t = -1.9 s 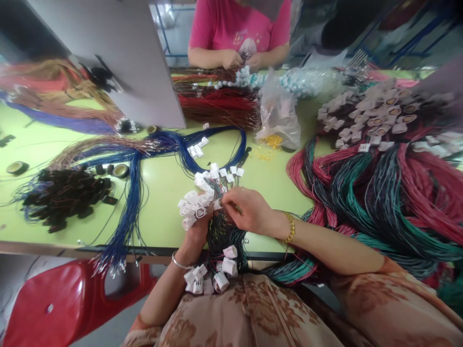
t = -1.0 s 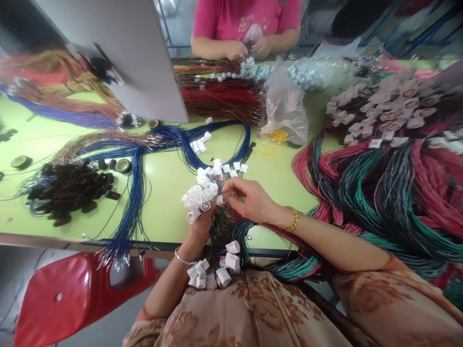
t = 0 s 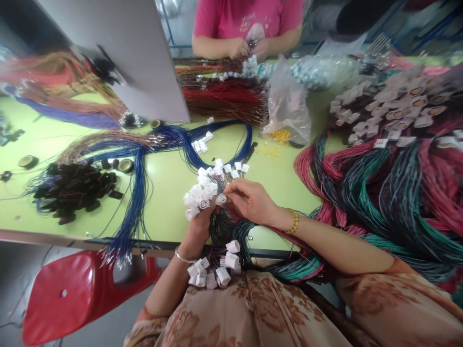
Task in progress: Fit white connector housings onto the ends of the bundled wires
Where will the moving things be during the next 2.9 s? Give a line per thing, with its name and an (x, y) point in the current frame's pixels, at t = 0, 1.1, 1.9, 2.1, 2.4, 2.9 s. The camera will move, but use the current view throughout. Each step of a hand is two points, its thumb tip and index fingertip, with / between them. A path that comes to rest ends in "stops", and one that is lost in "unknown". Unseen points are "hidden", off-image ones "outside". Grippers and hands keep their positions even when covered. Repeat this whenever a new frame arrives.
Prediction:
left hand: (220, 198)/(214, 204) (215, 198)/(213, 200) (224, 200)/(223, 193) (225, 199)/(222, 198) (223, 194)/(224, 192) (221, 197)/(219, 192)
right hand: (229, 195)/(226, 198) (221, 206)/(215, 200) (235, 194)/(234, 197) (269, 158)/(268, 158) (277, 156)/(272, 153) (271, 157)/(273, 161)

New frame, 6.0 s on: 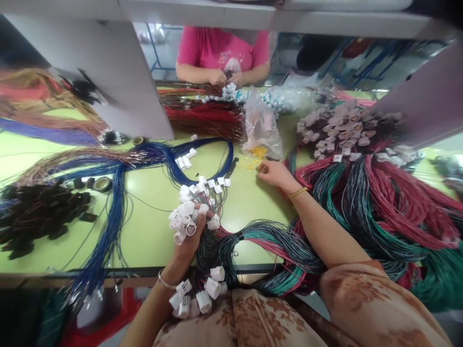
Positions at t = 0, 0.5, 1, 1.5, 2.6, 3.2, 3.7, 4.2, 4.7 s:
right hand: (259, 175)/(257, 173) (268, 170)/(262, 169) (259, 168)/(258, 170) (217, 200)/(217, 199) (211, 215)/(213, 219) (209, 215)/(211, 219) (205, 222)/(200, 214) (224, 284)/(217, 283) (251, 172)/(250, 174)

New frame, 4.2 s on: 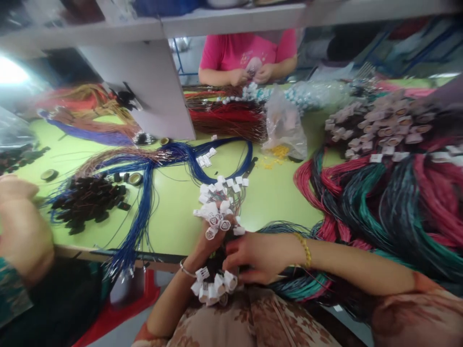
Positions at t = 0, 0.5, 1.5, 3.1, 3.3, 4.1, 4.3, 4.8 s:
left hand: (233, 214)/(229, 219) (232, 217)/(238, 215) (233, 215)/(233, 219) unknown
right hand: (242, 276)/(235, 275) (271, 171)/(271, 173) (251, 181)/(253, 180) (226, 232)/(214, 224) (236, 205)/(229, 202) (261, 170)/(261, 171) (248, 185)/(246, 181) (234, 204)/(232, 203)

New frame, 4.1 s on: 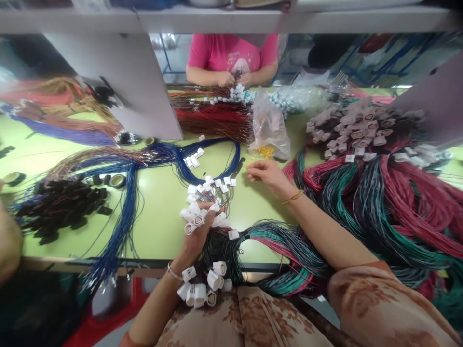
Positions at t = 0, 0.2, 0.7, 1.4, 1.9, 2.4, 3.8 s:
left hand: (214, 210)/(214, 208) (214, 211)/(212, 210) (212, 211)/(210, 213) (208, 211)/(207, 214) (213, 211)/(212, 214) (220, 213)/(215, 221) (212, 215)/(211, 216)
right hand: (247, 171)/(247, 171) (233, 185)/(232, 182) (220, 205)/(218, 205) (219, 213)/(214, 217) (214, 213)/(213, 210) (275, 166)/(272, 165) (219, 215)/(213, 220)

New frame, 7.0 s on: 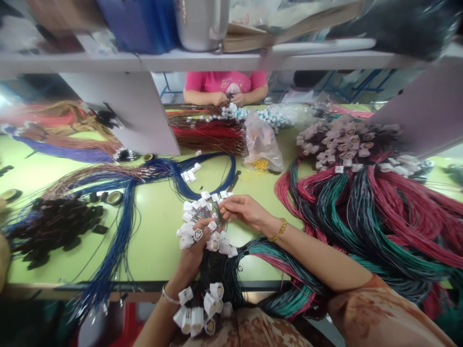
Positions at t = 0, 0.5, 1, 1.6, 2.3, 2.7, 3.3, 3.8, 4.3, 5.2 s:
left hand: (211, 227)/(213, 223) (210, 228)/(213, 225) (210, 229)/(213, 225) (209, 229)/(213, 225) (213, 230)/(213, 226) (210, 229)/(203, 229) (204, 227)/(201, 229) (207, 226)/(199, 234) (215, 231)/(208, 237) (206, 226)/(210, 229)
right hand: (222, 208)/(220, 208) (220, 214)/(221, 213) (217, 219)/(218, 217) (219, 220)/(215, 223) (217, 225)/(218, 225) (214, 229)/(209, 220) (211, 240)/(202, 233) (212, 272)/(212, 273) (276, 178)/(272, 177) (235, 195)/(238, 193)

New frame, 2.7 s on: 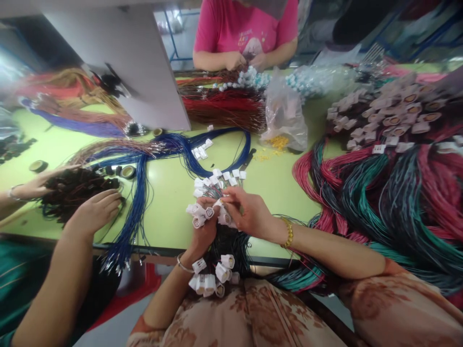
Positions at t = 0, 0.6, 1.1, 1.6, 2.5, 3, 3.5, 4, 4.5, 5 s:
right hand: (225, 205)/(220, 197) (221, 216)/(212, 209) (222, 245)/(222, 246) (296, 156)/(291, 155) (249, 172)/(252, 171) (230, 198)/(229, 194) (222, 205)/(226, 201) (227, 200)/(226, 202) (227, 207)/(220, 207) (261, 164)/(256, 164)

